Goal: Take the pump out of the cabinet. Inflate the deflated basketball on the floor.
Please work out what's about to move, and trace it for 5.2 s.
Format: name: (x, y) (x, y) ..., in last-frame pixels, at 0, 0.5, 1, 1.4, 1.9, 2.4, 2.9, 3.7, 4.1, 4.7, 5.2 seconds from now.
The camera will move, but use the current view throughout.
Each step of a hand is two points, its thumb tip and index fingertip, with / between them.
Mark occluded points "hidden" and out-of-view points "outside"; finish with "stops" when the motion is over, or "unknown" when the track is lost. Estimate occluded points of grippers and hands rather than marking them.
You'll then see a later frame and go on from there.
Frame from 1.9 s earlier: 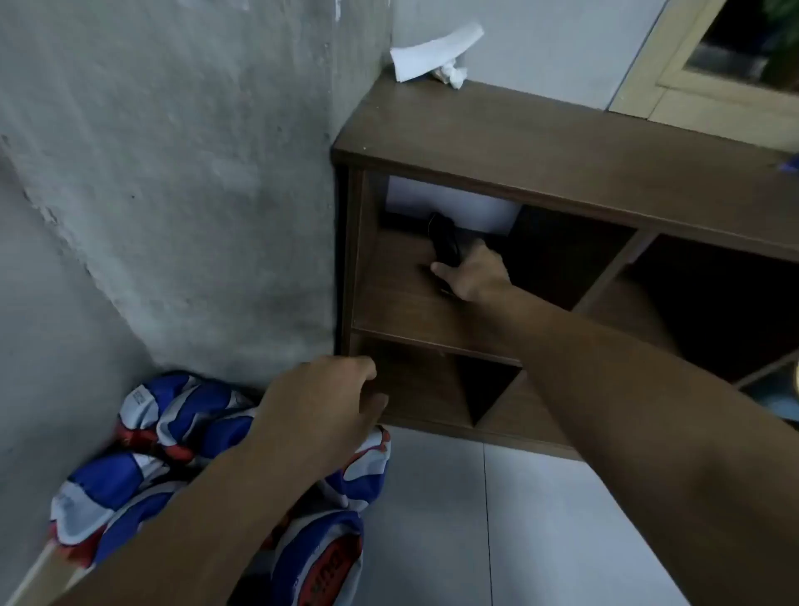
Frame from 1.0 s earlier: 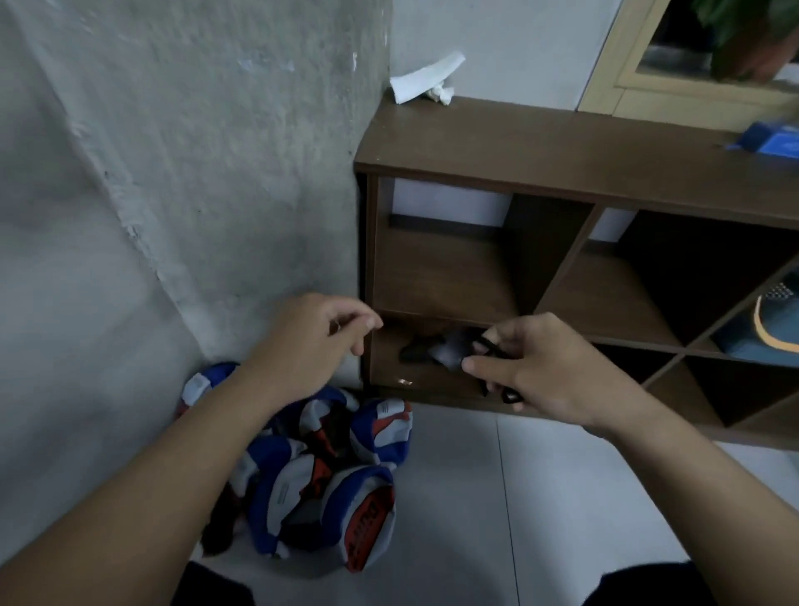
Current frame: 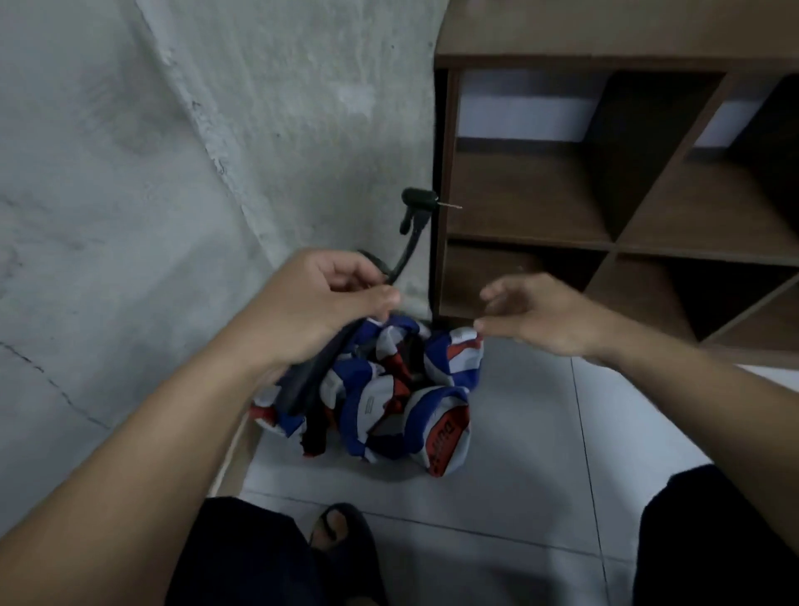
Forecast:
black hand pump with hose: (322, 360) (294, 376) (285, 385) (380, 360) (406, 382) (490, 380) (486, 376) (494, 386) (535, 406) (518, 386) (466, 375)
deflated red, white and blue basketball: (437, 429) (433, 431) (440, 447) (485, 379) (605, 368) (619, 354) (623, 351) (661, 351) (678, 367) (736, 336) (664, 373)
left hand: (399, 294)/(390, 302) (351, 285)/(357, 289) (358, 254)/(380, 272) (417, 265)/(432, 270) (505, 301)/(518, 237) (573, 269)/(577, 270) (582, 277)/(590, 271) (591, 292)/(596, 289) (611, 314)/(616, 305) (496, 315)/(477, 306) (488, 369)/(486, 324)
right hand: (474, 329)/(478, 301) (418, 435)/(421, 391) (453, 450)/(437, 421) (505, 399)/(504, 356) (628, 366)/(620, 310) (618, 333)/(609, 293) (599, 335)/(599, 296) (610, 333)/(609, 299) (601, 340)/(603, 308) (648, 353)/(642, 282) (603, 365)/(603, 326)

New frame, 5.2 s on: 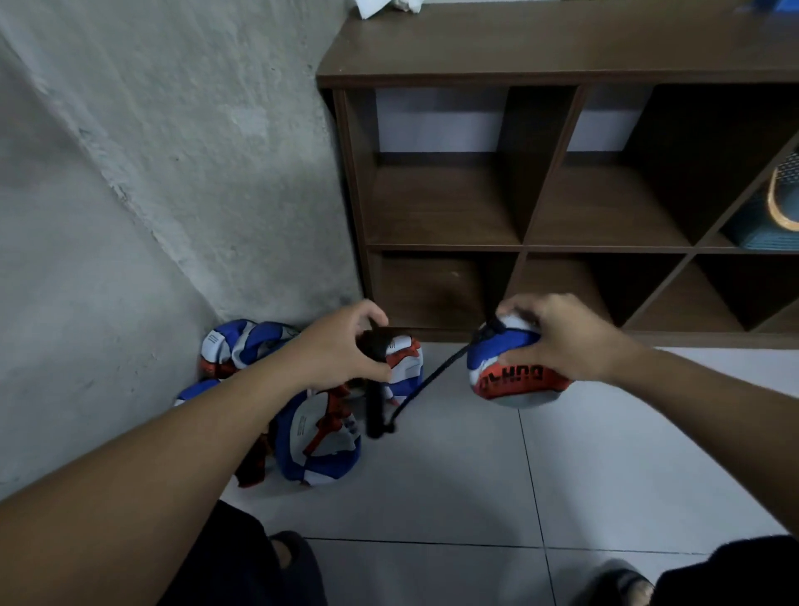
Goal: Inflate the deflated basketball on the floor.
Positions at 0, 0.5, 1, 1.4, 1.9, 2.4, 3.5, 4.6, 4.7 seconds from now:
black hand pump with hose: (375, 385) (373, 400) (412, 378) (433, 380) (411, 367) (422, 365) (416, 356) (421, 353) (426, 357)
deflated red, white and blue basketball: (517, 362) (408, 431) stops
left hand: (395, 376)/(392, 332) (428, 351)/(415, 308) (418, 414)/(406, 385) (431, 397)/(421, 381) (411, 389)/(389, 383) (430, 373)/(412, 371) (414, 358)/(396, 363) (429, 361)/(396, 364) (437, 366)/(404, 370)
right hand: (502, 361)/(499, 324) (468, 376)/(466, 363) (458, 340)/(460, 358) (503, 356)/(500, 377) (538, 350)/(540, 362) (509, 328)/(499, 344) (514, 318)/(502, 332) (499, 309)/(491, 343) (490, 315)/(483, 349)

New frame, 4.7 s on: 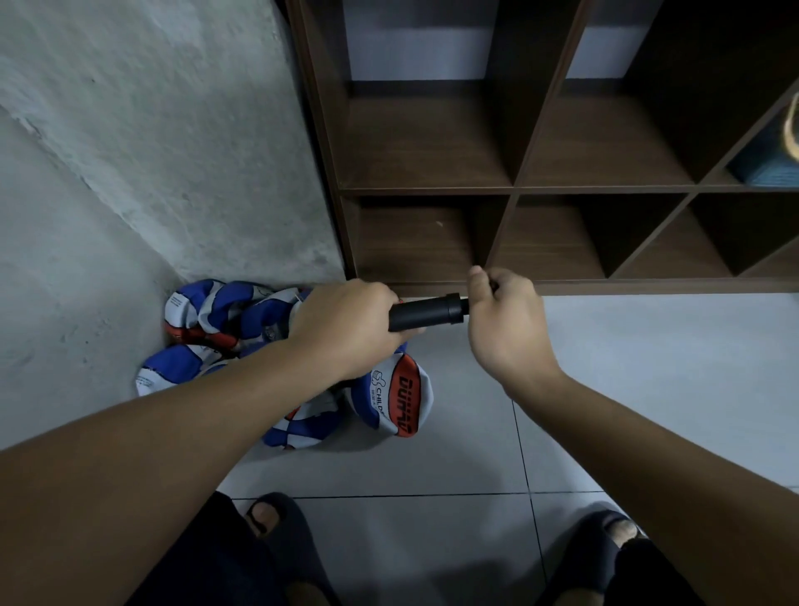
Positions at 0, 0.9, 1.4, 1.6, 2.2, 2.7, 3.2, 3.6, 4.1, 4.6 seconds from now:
black hand pump with hose: (409, 315) (407, 314) (380, 303) (391, 309) (400, 312) (404, 322) (387, 305) (404, 315) (408, 309) (413, 314)
left hand: (422, 324)/(386, 329) (417, 325)/(387, 331) (382, 314)/(347, 322) (397, 321)/(363, 330) (404, 324)/(377, 325) (412, 331)/(377, 331) (386, 316)/(357, 325) (405, 319)/(372, 326) (411, 317)/(385, 325) (406, 318)/(385, 331)
right hand: (481, 265)/(473, 304) (508, 267)/(500, 306) (521, 261)/(526, 280) (521, 258)/(518, 298) (502, 263)/(502, 302) (501, 281)/(485, 314) (525, 260)/(525, 299) (511, 267)/(504, 309) (511, 254)/(510, 296) (501, 262)/(498, 304)

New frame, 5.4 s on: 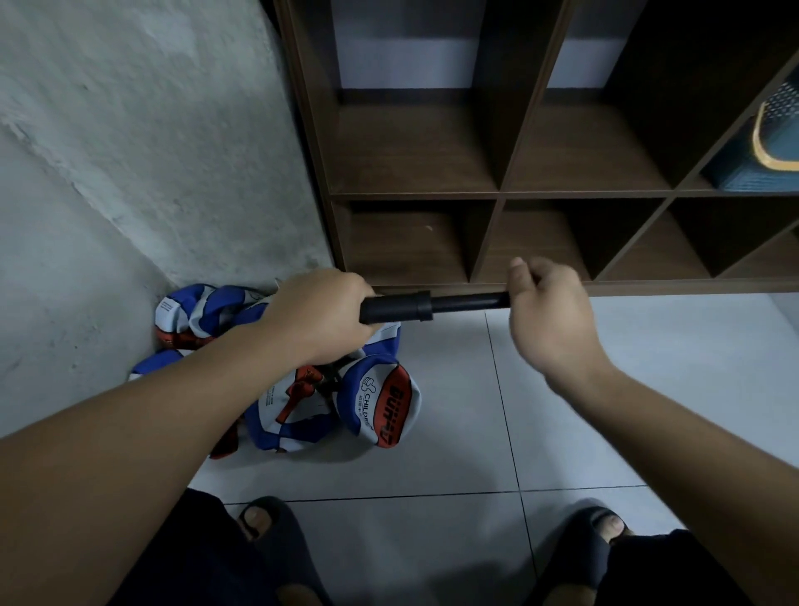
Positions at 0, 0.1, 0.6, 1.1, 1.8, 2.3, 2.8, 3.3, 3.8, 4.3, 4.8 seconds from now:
black hand pump with hose: (391, 307) (392, 315) (403, 322) (392, 310) (380, 299) (406, 314) (379, 290) (409, 312) (378, 291) (408, 318) (381, 301)
left hand: (383, 314)/(357, 325) (387, 316)/(363, 330) (401, 329)/(379, 339) (383, 319)/(361, 328) (371, 309)/(351, 319) (396, 322)/(380, 329) (374, 307)/(350, 317) (396, 319)/(383, 324) (371, 306)/(352, 311) (406, 323)/(385, 333) (375, 310)/(347, 323)
right hand: (518, 259)/(522, 304) (503, 273)/(506, 315) (477, 275)/(483, 316) (507, 262)/(509, 301) (528, 251)/(529, 277) (478, 270)/(471, 307) (530, 248)/(531, 264) (480, 270)/(472, 295) (524, 245)/(528, 276) (471, 272)/(462, 307) (519, 248)/(521, 281)

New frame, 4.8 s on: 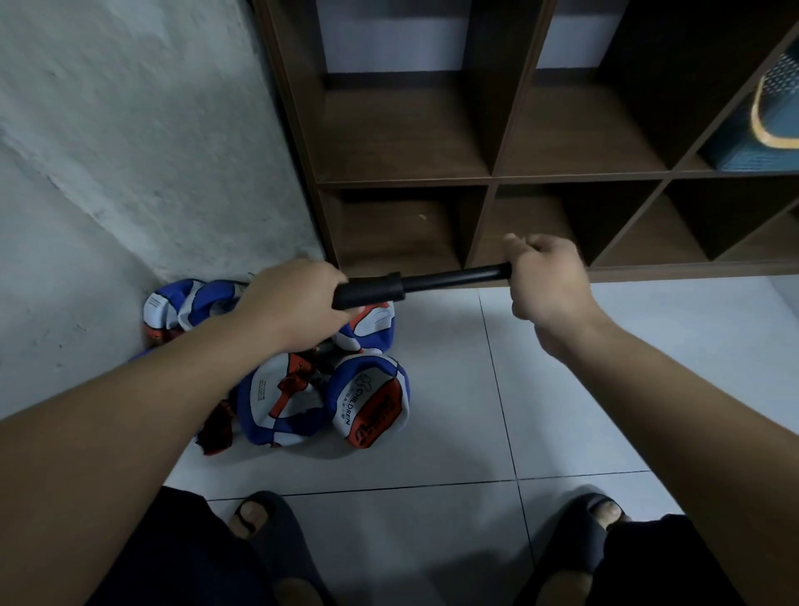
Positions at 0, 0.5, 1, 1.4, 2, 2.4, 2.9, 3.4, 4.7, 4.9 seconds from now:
black hand pump with hose: (368, 291) (397, 312) (366, 293) (390, 311) (367, 296) (399, 315) (369, 291) (397, 312) (385, 296) (382, 288)
left hand: (363, 301)/(335, 315) (391, 319)/(370, 327) (359, 305)/(333, 313) (391, 318)/(367, 326) (362, 306)/(335, 317) (384, 322)/(376, 323) (361, 301)/(337, 311) (384, 323)/(368, 328) (375, 304)/(349, 312) (369, 299)/(347, 307)
right hand: (510, 233)/(513, 267) (455, 263)/(454, 303) (508, 241)/(507, 274) (463, 264)/(460, 303) (510, 246)/(497, 274) (470, 271)/(458, 308) (520, 243)/(518, 272) (453, 263)/(450, 298) (503, 241)/(502, 277) (524, 228)/(517, 266)

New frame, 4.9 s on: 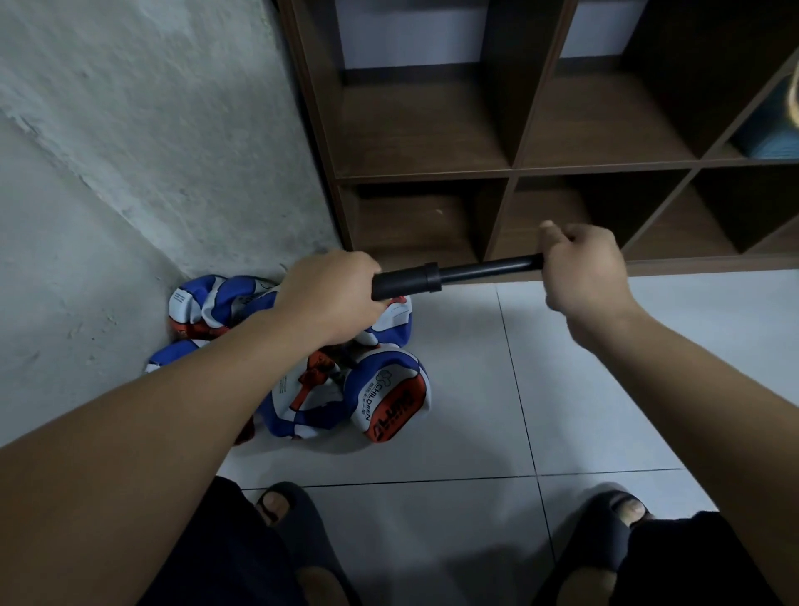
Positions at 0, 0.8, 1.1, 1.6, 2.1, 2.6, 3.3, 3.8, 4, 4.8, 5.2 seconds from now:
black hand pump with hose: (403, 281) (395, 282) (412, 298) (408, 300) (408, 304) (410, 302) (425, 304) (399, 287) (415, 301) (398, 292) (420, 311)
left hand: (391, 292)/(369, 300) (383, 293)/(363, 304) (400, 304)/(382, 313) (399, 307)/(381, 316) (409, 308)/(376, 315) (406, 308)/(382, 316) (407, 314)/(401, 312) (385, 296)/(361, 308) (400, 310)/(384, 316) (382, 304)/(361, 314) (401, 322)/(390, 322)
right hand: (549, 218)/(540, 258) (535, 227)/(537, 258) (510, 244)/(500, 284) (486, 254)/(487, 291) (500, 264)/(490, 293) (493, 257)/(498, 296) (488, 258)/(484, 295) (551, 280)/(542, 272) (502, 253)/(500, 292) (526, 264)/(529, 282) (475, 265)/(477, 309)

